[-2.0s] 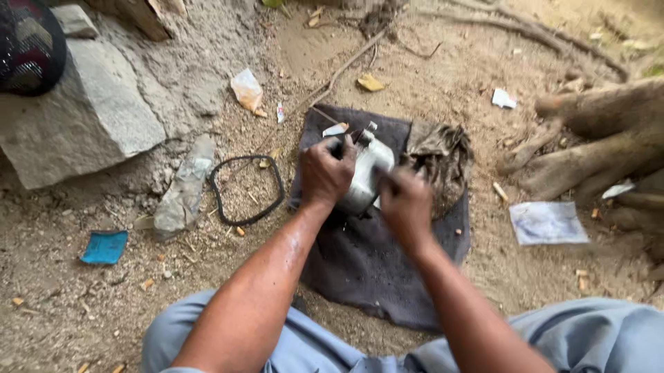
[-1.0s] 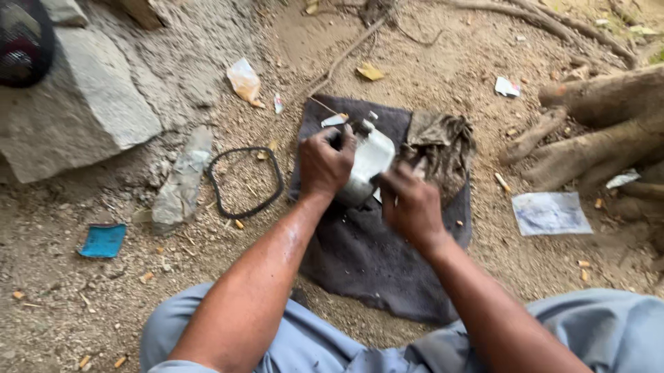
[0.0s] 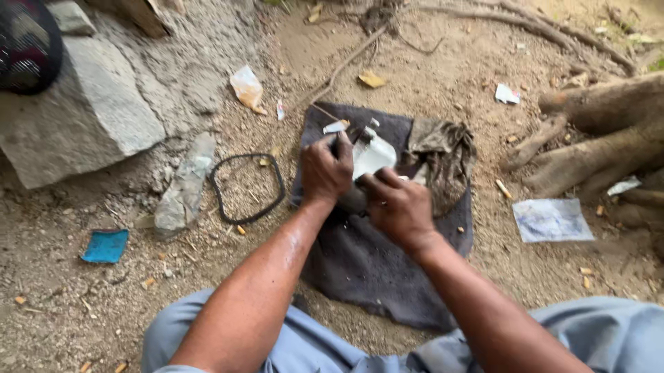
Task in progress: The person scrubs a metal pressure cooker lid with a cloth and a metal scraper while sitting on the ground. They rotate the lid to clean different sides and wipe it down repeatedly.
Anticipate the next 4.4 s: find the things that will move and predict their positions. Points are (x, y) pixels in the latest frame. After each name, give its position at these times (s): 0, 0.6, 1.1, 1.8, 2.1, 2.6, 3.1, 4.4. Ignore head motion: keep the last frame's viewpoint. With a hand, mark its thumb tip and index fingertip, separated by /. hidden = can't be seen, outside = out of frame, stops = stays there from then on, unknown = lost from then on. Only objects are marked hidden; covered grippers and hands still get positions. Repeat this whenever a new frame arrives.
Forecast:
small dark scouring piece: (361, 183) (386, 164) (385, 150) (376, 150) (369, 156) (374, 154) (372, 162) (366, 192)
left hand: (346, 129)/(345, 146) (342, 134)/(346, 152) (345, 137)/(345, 155) (343, 137)/(345, 154) (345, 136)/(346, 154) (352, 141)/(350, 157) (346, 140)/(345, 160) (342, 136)/(348, 152)
right hand: (373, 169)/(369, 168) (383, 171)/(380, 168) (375, 164)/(379, 170) (369, 154)/(373, 161) (363, 160)/(366, 164) (371, 155)/(378, 159) (373, 158)/(373, 161) (372, 191)/(364, 190)

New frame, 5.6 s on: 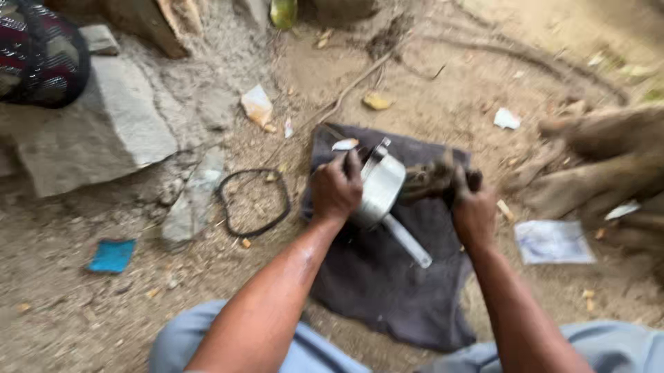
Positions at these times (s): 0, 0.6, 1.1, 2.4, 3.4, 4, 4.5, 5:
silver metal lid: (377, 186) (376, 182) (386, 182) (378, 197) (379, 196) (382, 202) (374, 196) (371, 200)
dirty brown rag: (431, 179) (442, 170) (432, 221) (477, 209) stops
small dark scouring piece: (472, 180) (464, 188) (458, 193) (408, 173) (412, 167) (395, 188) (407, 182) (401, 183)
left hand: (350, 146)/(350, 162) (373, 181)/(354, 182) (343, 157)/(356, 160) (366, 163)/(360, 177) (361, 161)/(357, 179) (371, 165)/(362, 188) (350, 162)/(349, 173) (357, 166)/(355, 179)
right hand: (440, 178)/(433, 177) (453, 172)/(441, 171) (457, 220)/(466, 193) (403, 177)/(400, 175) (411, 178)/(404, 164) (402, 194)/(386, 187) (410, 197)/(406, 184) (401, 200)/(402, 184)

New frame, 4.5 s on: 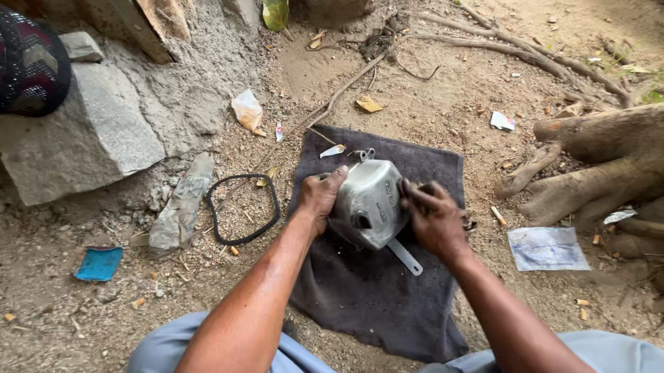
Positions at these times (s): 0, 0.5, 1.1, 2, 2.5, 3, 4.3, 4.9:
small dark scouring piece: (403, 189) (395, 190) (398, 186) (413, 173) (398, 177) (383, 173) (385, 170) (386, 203)
right hand: (406, 204)/(401, 190) (395, 207)/(396, 191) (397, 205)/(397, 189) (416, 187)/(432, 155) (400, 190)/(399, 179) (390, 183)/(379, 175) (386, 179)/(385, 166) (386, 207)/(387, 189)

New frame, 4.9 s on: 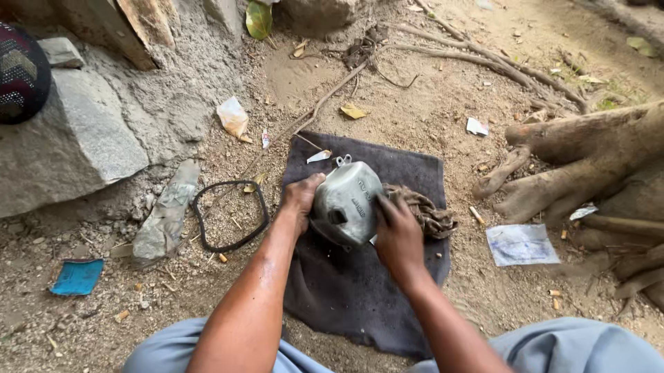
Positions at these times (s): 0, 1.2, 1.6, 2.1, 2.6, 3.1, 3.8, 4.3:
small dark scouring piece: (378, 203) (372, 186) (369, 175) (378, 200) (366, 173) (366, 227) (355, 207) (353, 187)
right hand: (377, 207)/(378, 190) (373, 202)/(367, 185) (372, 193)/(366, 173) (372, 210)/(371, 190) (365, 193)/(359, 173) (373, 233)/(353, 209) (370, 231)/(344, 207) (363, 217)/(346, 193)

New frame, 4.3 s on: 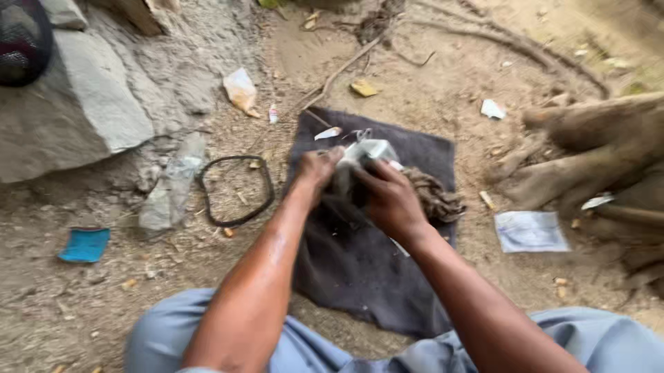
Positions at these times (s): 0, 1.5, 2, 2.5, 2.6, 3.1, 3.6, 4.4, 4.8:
small dark scouring piece: (363, 165) (385, 179) (383, 176) (381, 191) (384, 193) (374, 183) (382, 178) (383, 175) (377, 189)
left hand: (342, 156)/(339, 165) (315, 160)/(326, 162) (316, 161)/(332, 164) (319, 160)/(333, 163) (317, 159)/(331, 160) (317, 161)/(333, 163) (321, 164)/(335, 166) (319, 162)/(328, 173) (318, 159)/(325, 173)
right hand: (372, 196)/(355, 170) (390, 183)/(378, 175) (392, 182)/(386, 174) (389, 195)/(373, 191) (388, 200)/(374, 198) (392, 190)/(378, 184) (394, 182)/(380, 177) (371, 201)/(376, 179) (370, 226)/(373, 183)

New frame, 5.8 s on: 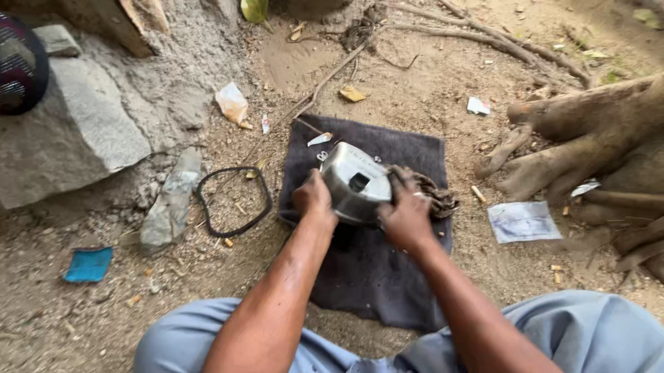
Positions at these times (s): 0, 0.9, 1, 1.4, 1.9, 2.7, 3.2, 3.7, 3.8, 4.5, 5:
silver metal lid: (356, 183) (373, 169) (375, 167) (413, 174) (383, 203) (386, 191) (379, 187) (378, 192) (385, 181) stops
small dark scouring piece: (394, 180) (420, 193) (423, 190) (493, 156) (459, 157) (439, 165) (404, 178) (403, 175) (386, 191) (394, 184) (395, 184)
left hand: (311, 171)/(320, 187) (325, 159)/(347, 154) (332, 157)/(356, 153) (344, 149)/(369, 147) (374, 166)/(358, 184) (381, 170)/(370, 179) (368, 163)/(359, 181) (373, 170)/(363, 179) (374, 170)/(365, 179) (380, 170)/(373, 184) (382, 173)/(378, 177)
right hand: (383, 206)/(393, 170) (413, 208)/(403, 203) (422, 199)/(407, 188) (475, 152)/(453, 170) (445, 154)/(448, 164) (428, 173)/(429, 159) (399, 188)/(391, 187) (400, 185)/(394, 176) (381, 216)/(376, 201) (384, 208)/(381, 190) (393, 204)/(387, 183)

